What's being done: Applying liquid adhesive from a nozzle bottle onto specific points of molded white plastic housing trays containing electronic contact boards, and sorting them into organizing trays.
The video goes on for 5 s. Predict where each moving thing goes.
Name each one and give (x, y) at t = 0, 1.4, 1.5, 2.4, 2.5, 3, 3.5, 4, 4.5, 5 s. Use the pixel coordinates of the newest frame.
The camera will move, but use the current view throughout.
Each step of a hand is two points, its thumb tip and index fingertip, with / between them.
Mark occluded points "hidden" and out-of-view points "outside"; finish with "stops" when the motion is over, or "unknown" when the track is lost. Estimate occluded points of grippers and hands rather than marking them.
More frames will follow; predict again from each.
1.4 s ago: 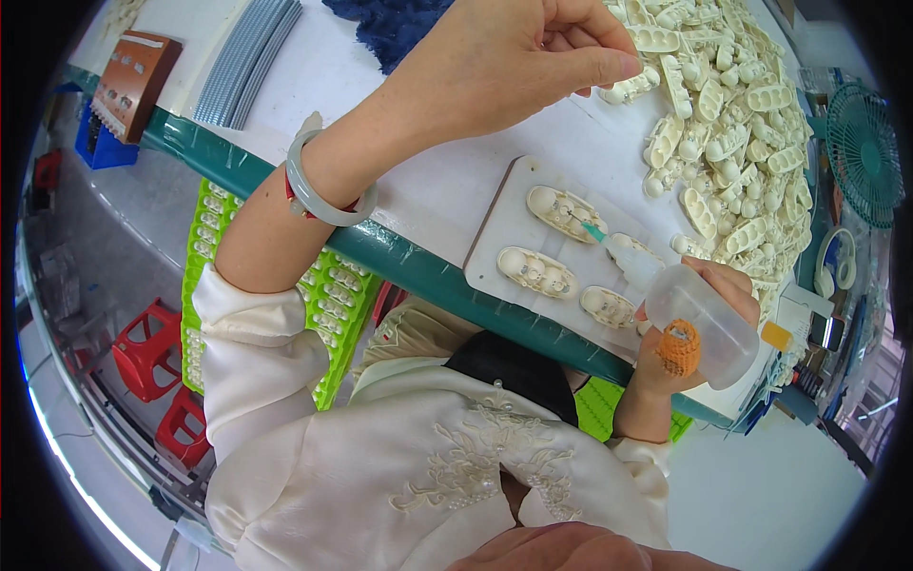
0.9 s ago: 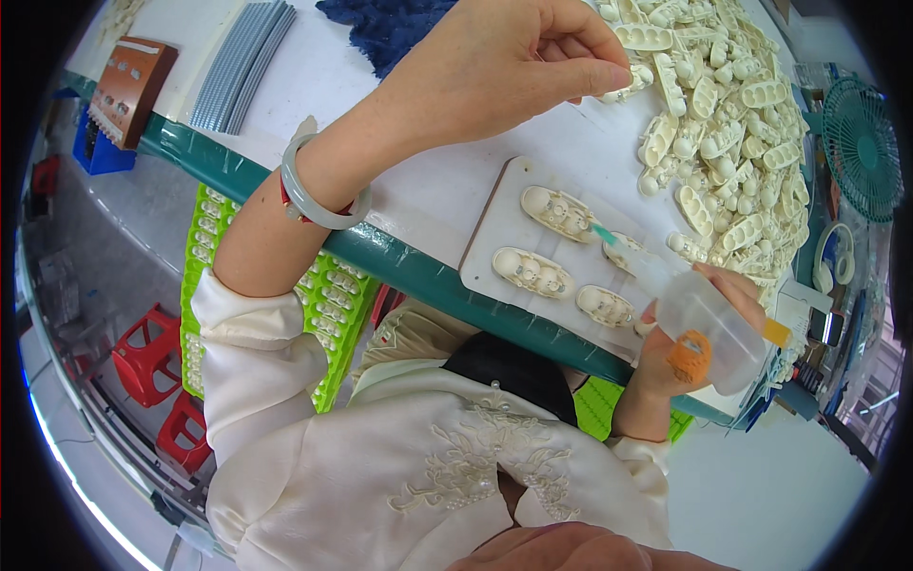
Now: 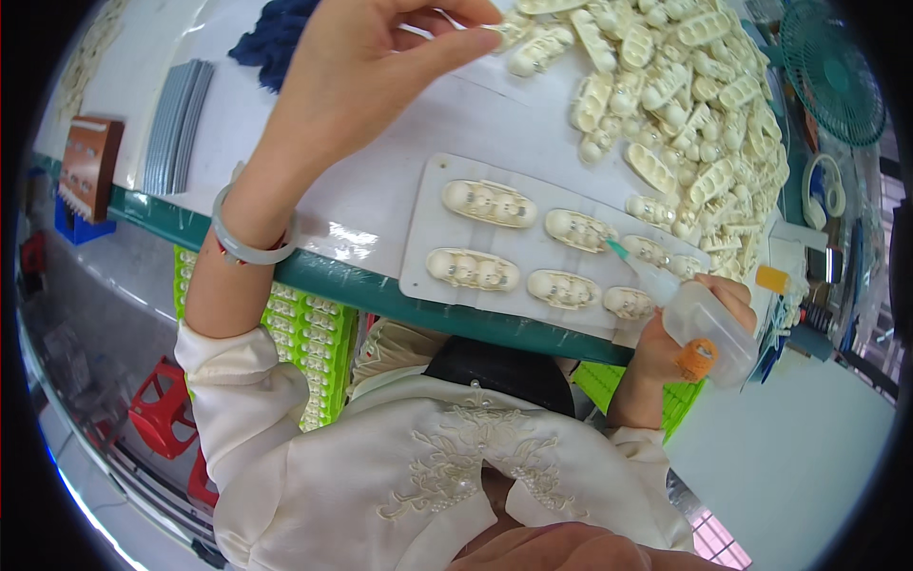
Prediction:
clear glue bottle with green nozzle: (703, 330) (727, 345) (721, 343) (726, 348) (734, 351) (734, 351) (734, 350) (736, 355) (674, 378) (611, 360)
left hand: (483, 35)/(486, 22) (453, 44)/(452, 32) (451, 45)/(450, 34) (432, 45)/(431, 32) (431, 42)/(430, 29) (425, 44)/(427, 30) (417, 44)/(421, 31) (416, 41)/(420, 31) (466, 44)/(466, 31) (478, 18)/(473, 10)
right hand: (683, 305)/(715, 286) (725, 333)/(734, 307) (717, 339)/(727, 308) (721, 344)/(733, 310) (730, 347)/(738, 316) (734, 354)/(739, 316) (738, 351)/(741, 319) (740, 351)/(743, 333) (638, 362)/(679, 349) (575, 349)/(609, 321)

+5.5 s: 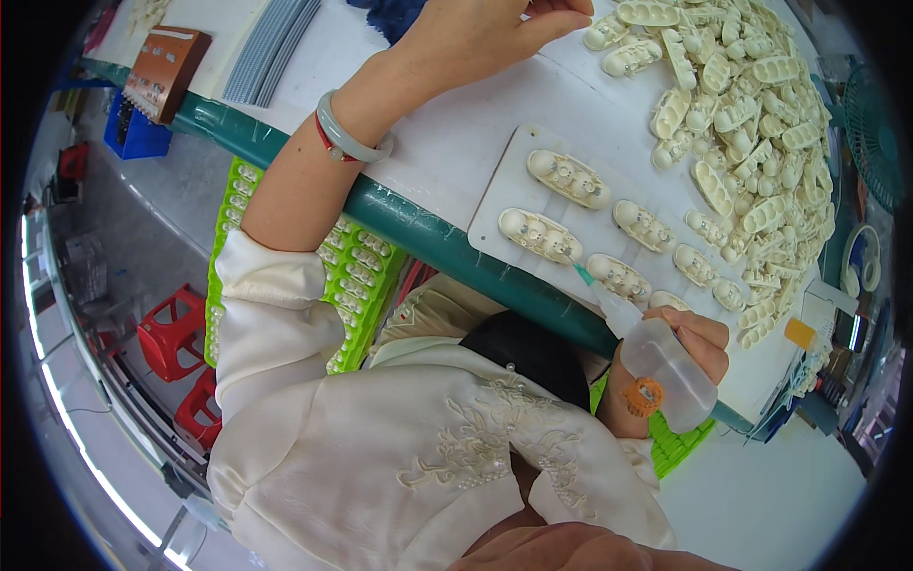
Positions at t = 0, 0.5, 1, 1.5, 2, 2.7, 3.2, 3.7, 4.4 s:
clear glue bottle with green nozzle: (663, 370) (701, 395) (701, 402) (705, 396) (710, 406) (726, 419) (723, 418) (725, 424) (755, 427)
right hand: (640, 347)/(678, 335) (692, 401)/(718, 360) (699, 374)/(717, 369) (707, 370)/(719, 358) (712, 395)/(725, 378) (728, 427)/(737, 391) (727, 417)/(737, 390) (725, 425)/(738, 400) (755, 442)/(771, 425)

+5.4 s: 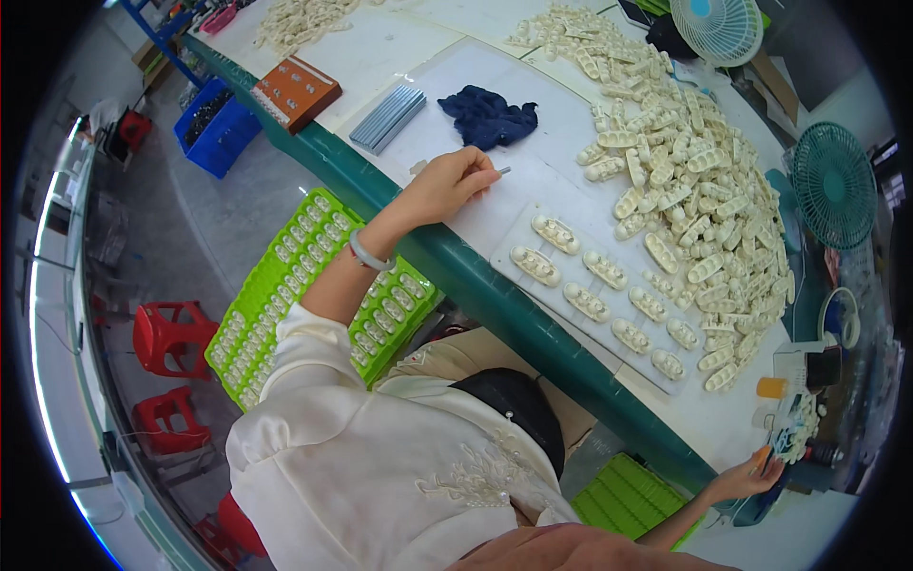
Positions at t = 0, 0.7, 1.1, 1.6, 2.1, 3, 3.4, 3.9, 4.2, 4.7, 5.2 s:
dark blue cloth: (488, 116) (466, 117) (495, 117) stops
short silver magnet rod: (495, 174) (407, 160) (365, 156) (368, 157) (364, 160) (343, 170) (422, 209) (586, 313) hidden hidden hidden
long silver magnet rod: hidden hidden hidden hidden (411, 126) (397, 113) (485, 206) (623, 380) (621, 368) (657, 284) (714, 293)
left hand: (495, 178)/(491, 181) (358, 164)/(372, 187) (385, 147)/(382, 158) (389, 151)/(385, 161) (384, 152)/(379, 164) (368, 157)/(373, 158) (431, 179)/(452, 198) (574, 259)/(599, 292) (599, 269)/(627, 284) (678, 326)/(669, 328) (714, 317)/(708, 314)
right hand: (766, 450)/(781, 460) (460, 131)/(455, 104) (437, 90)/(444, 93) (435, 97)/(446, 95) (432, 90)/(439, 90) (389, 97)/(390, 110) (526, 252)/(533, 292) (619, 398)/(615, 379) (633, 411)/(632, 393) (681, 395)/(694, 376) (681, 352)/(686, 341)

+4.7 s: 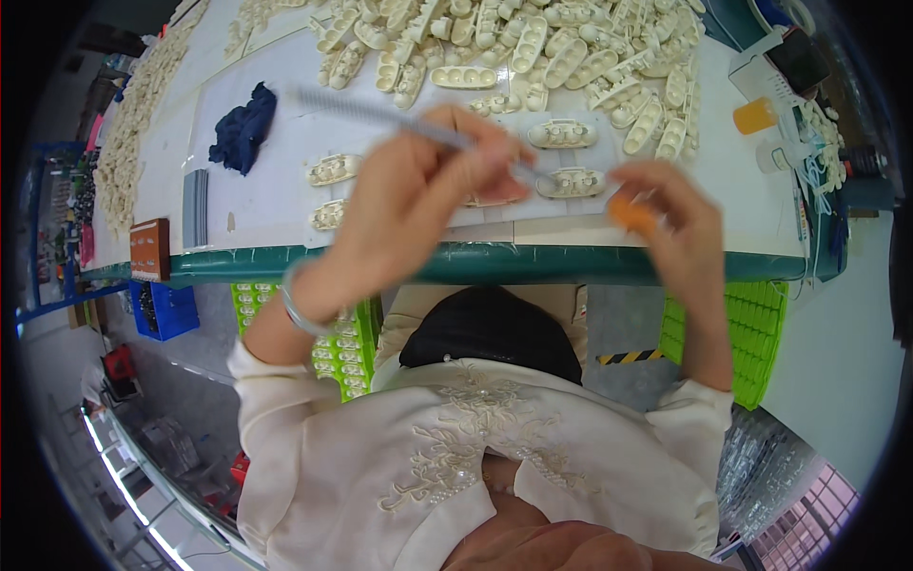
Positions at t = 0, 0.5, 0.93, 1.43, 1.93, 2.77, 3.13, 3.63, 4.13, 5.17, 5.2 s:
long silver magnet rod: (424, 130) (552, 63) (591, 82) (573, 98) (554, 115) hidden hidden hidden hidden (493, 113) (493, 114)
left hand: (499, 147)/(503, 156) (575, 90)/(573, 90) (591, 123)/(592, 103) (566, 71)/(556, 58) (549, 96)/(541, 86) (555, 115)/(553, 101) (554, 118)/(549, 107) (561, 128)/(561, 114) (524, 74)/(508, 67) (497, 122)/(491, 105) (498, 123)/(494, 106)
right hand: (615, 211)/(616, 175) (590, 154)/(591, 135) (606, 144)/(592, 135) (588, 122)/(593, 133) (593, 127)/(601, 135) (596, 114)/(589, 119) (579, 117)/(574, 121) (579, 114)/(579, 122) (555, 125)/(559, 128) (569, 127)/(562, 124) (568, 128)/(561, 124)

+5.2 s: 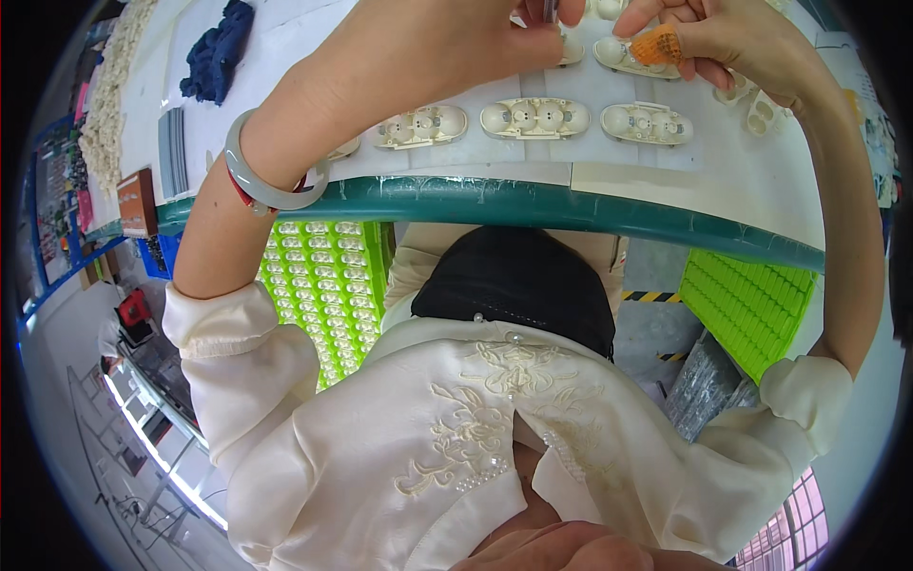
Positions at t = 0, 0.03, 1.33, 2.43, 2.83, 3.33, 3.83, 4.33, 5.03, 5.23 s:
long silver magnet rod: (551, 10) (552, 11) (501, 5) (410, 14) (391, 8) outside outside (348, 11) (371, 12) (334, 28)
left hand: (556, 23)/outside (557, 24)/(555, 0) (502, 21)/(494, 6) (422, 49)/(417, 28) (405, 20)/(409, 19) (422, 38)/(402, 25) (427, 30)/(407, 22) (367, 33)/(359, 24) (392, 47)/(379, 40) (387, 59)/(366, 47)
right hand: (649, 47)/(634, 41) (647, 48)/(634, 41) (560, 28)/(567, 37) (533, 24)/(545, 30) (535, 30)/(547, 32) (461, 41)/(451, 53) (457, 26)/(457, 45) (457, 17)/(462, 28) (434, 22)/(441, 35) (425, 34)/(436, 45)

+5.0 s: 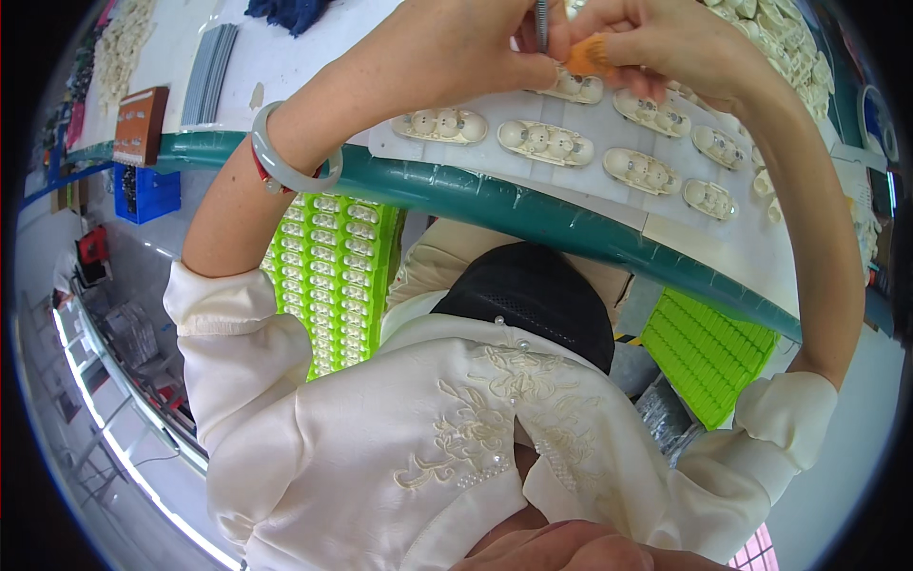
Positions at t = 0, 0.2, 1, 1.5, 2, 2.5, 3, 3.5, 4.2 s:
long silver magnet rod: (542, 20) (532, 22) (403, 14) (449, 18) (428, 21) (415, 23) (403, 25) (398, 26) (399, 37)
left hand: (547, 62)/(538, 49) (569, 78)/(557, 57) (448, 51)/(449, 32) (461, 48)/(454, 37) (454, 51)/(446, 43) (439, 36)/(425, 26) (428, 38)/(419, 37) (421, 51)/(416, 42) (437, 45)/(428, 38)
right hand: (584, 56)/(580, 68) (568, 61)/(570, 74) (557, 60)/(574, 65) (566, 61)/(574, 64) (508, 40)/(512, 43) (467, 45)/(488, 57) (471, 42)/(499, 48) (436, 30)/(435, 36) (468, 32)/(479, 43)

